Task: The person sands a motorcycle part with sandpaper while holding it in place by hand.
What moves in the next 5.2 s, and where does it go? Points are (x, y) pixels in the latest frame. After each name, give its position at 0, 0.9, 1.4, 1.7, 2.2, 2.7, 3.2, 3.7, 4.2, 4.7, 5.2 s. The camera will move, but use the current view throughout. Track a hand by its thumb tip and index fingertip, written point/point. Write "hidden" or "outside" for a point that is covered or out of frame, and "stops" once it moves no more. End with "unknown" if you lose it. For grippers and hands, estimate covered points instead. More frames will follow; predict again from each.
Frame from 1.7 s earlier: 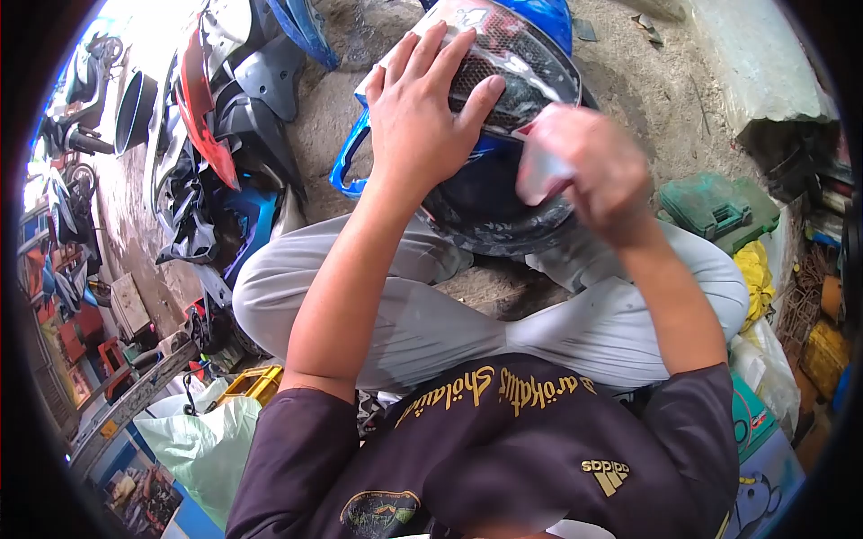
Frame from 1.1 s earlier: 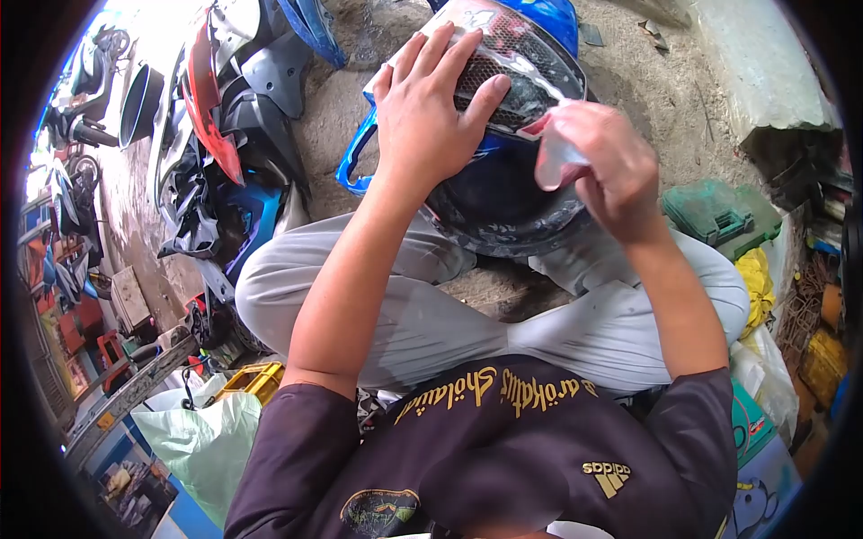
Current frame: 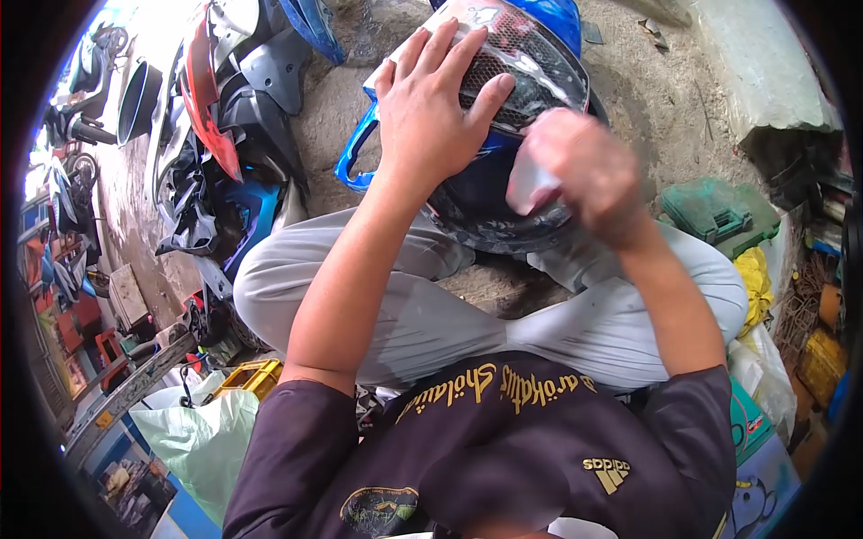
folded red and white sandpaper: (534, 179) (556, 156) (535, 184) (535, 184) (520, 196) (541, 180) (555, 160) (534, 187) (521, 199) (553, 163) (544, 171)
right hand: (531, 184)/(534, 145) (556, 156)/(560, 124) (544, 176)/(538, 155) (542, 178)/(544, 141) (532, 192)/(522, 164) (547, 179)/(542, 150) (561, 159)/(562, 130) (550, 175)/(541, 152) (534, 190)/(527, 167) (565, 161)/(561, 131) (558, 166)/(554, 138)

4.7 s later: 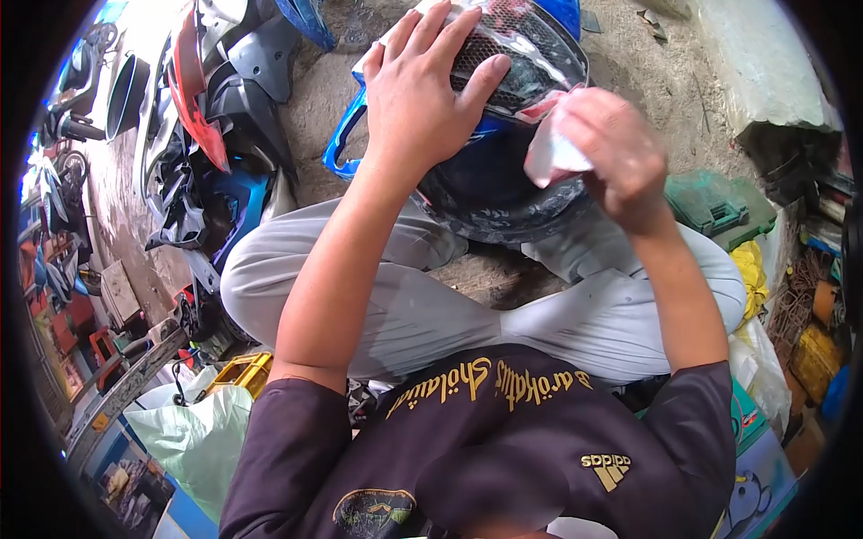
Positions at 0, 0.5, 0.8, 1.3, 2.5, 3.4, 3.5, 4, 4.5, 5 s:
blue motorcycle fairing with honeycomb-patterned front: (500, 52) (498, 52) (499, 52) (500, 52) (497, 50) (496, 48) (496, 47) (492, 46) (499, 50) (485, 43)
folded red and white sandpaper: (553, 151) (544, 159) (540, 166) (559, 143) (552, 151) (554, 149) (514, 186) (569, 139) (517, 185) (550, 160)
right hand: (566, 149)/(563, 118) (558, 154)/(555, 125) (552, 160)/(543, 131) (566, 150)/(556, 125) (567, 150)/(558, 118) (568, 145)/(560, 113) (530, 178)/(521, 147) (568, 145)/(567, 106) (534, 175)/(524, 147) (553, 158)/(548, 121)

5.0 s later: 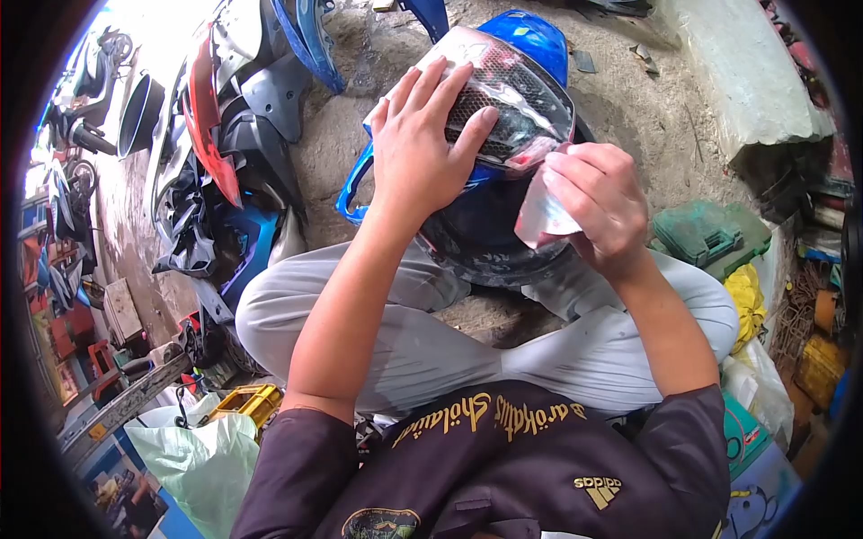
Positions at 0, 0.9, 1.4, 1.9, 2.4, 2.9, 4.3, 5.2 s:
folded red and white sandpaper: (543, 213) (508, 234) (518, 219) (524, 267) (517, 215) (539, 201) (550, 198) (533, 216)
left hand: (488, 115)/(464, 65) (498, 121)/(474, 68) (498, 121)/(474, 68) (496, 118)/(470, 66) (498, 122)/(474, 69) stops
right hand: (546, 211)/(542, 178) (516, 233)/(516, 203) (531, 217)/(524, 190) (530, 243)/(527, 224) (521, 218)/(525, 184) (538, 207)/(534, 175) (566, 193)/(551, 166) (532, 218)/(530, 181)

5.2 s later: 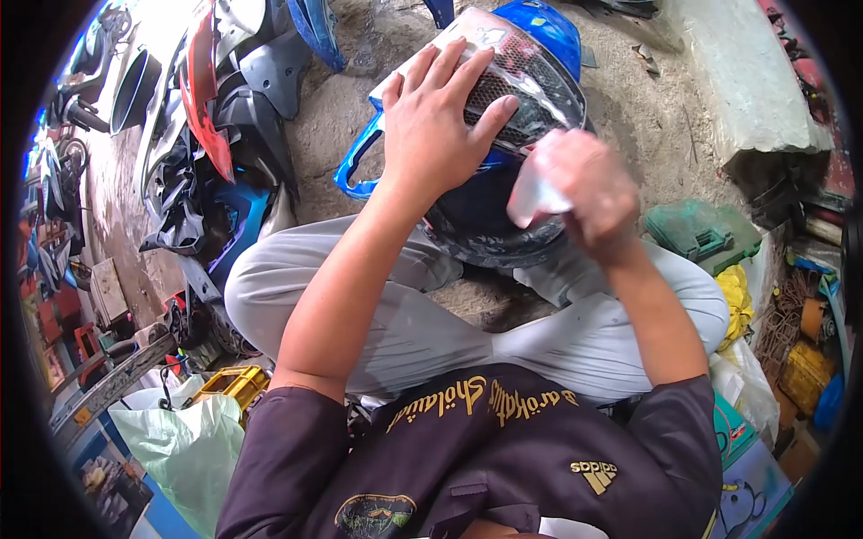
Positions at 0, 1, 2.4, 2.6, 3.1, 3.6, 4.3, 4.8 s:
folded red and white sandpaper: (537, 193) (541, 197) (518, 200) (521, 194) (536, 180) (532, 172) (507, 189) (533, 171)
right hand: (536, 195)/(536, 158) (551, 186)/(547, 157) (530, 204)/(535, 166) (539, 192)/(535, 162) (559, 178)/(552, 151) (555, 172)/(546, 144) (532, 189)/(524, 158) (541, 172)/(543, 143)

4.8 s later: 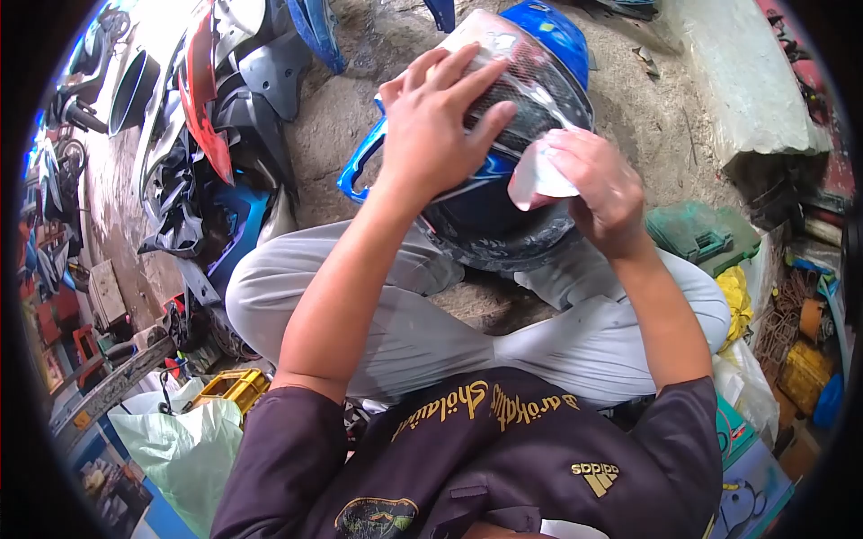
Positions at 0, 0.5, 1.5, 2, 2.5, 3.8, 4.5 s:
folded red and white sandpaper: (539, 177) (537, 185) (539, 177) (538, 174) (516, 181) (504, 187) (534, 182)
left hand: (511, 112)/(503, 66) (506, 114)/(506, 67) (506, 112)/(503, 65) (497, 104)/(493, 61) (503, 105)/(501, 60) (502, 102)/(496, 59) (494, 100)/(488, 57)
right hand: (547, 177)/(549, 148) (552, 186)/(547, 155) (558, 174)/(547, 149) (557, 171)/(548, 145) (546, 175)/(530, 153) (533, 186)/(521, 158) (556, 181)/(548, 152)

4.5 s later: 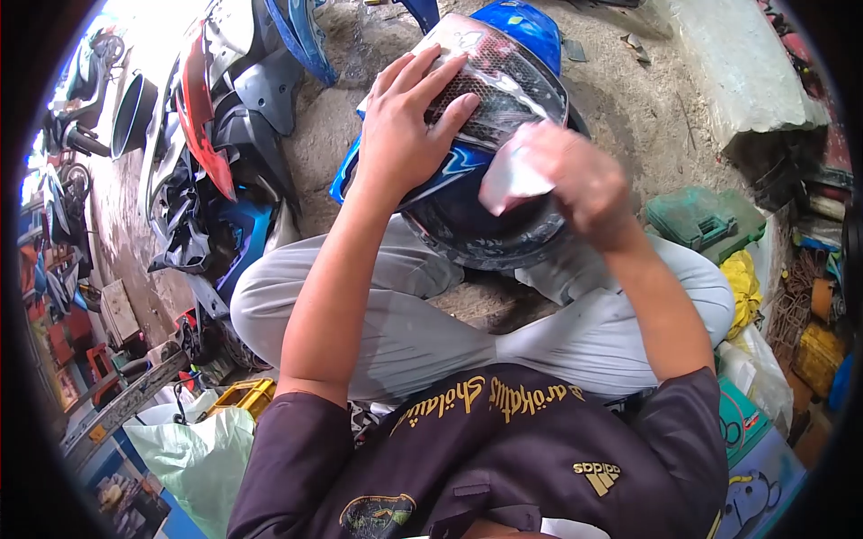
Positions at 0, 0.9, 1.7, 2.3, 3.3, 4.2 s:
blue motorcycle fairing with honeycomb-patterned front: (476, 92) (465, 91) (487, 126) (486, 158) (479, 154) (477, 147)
folded red and white sandpaper: (512, 178) (550, 147) (626, 132) (598, 81) (545, 131) (541, 158)
left hand: (470, 101)/(461, 59) (486, 135)/(448, 54) (493, 159)/(423, 73) (544, 246)/(442, 191) (526, 168)/(494, 83) (481, 157)/(487, 115)
right hand: (536, 175)/(524, 147) (570, 140)/(557, 123) (600, 131)/(604, 110) (578, 86)/(579, 68) (561, 135)/(552, 116) (551, 153)/(544, 134)

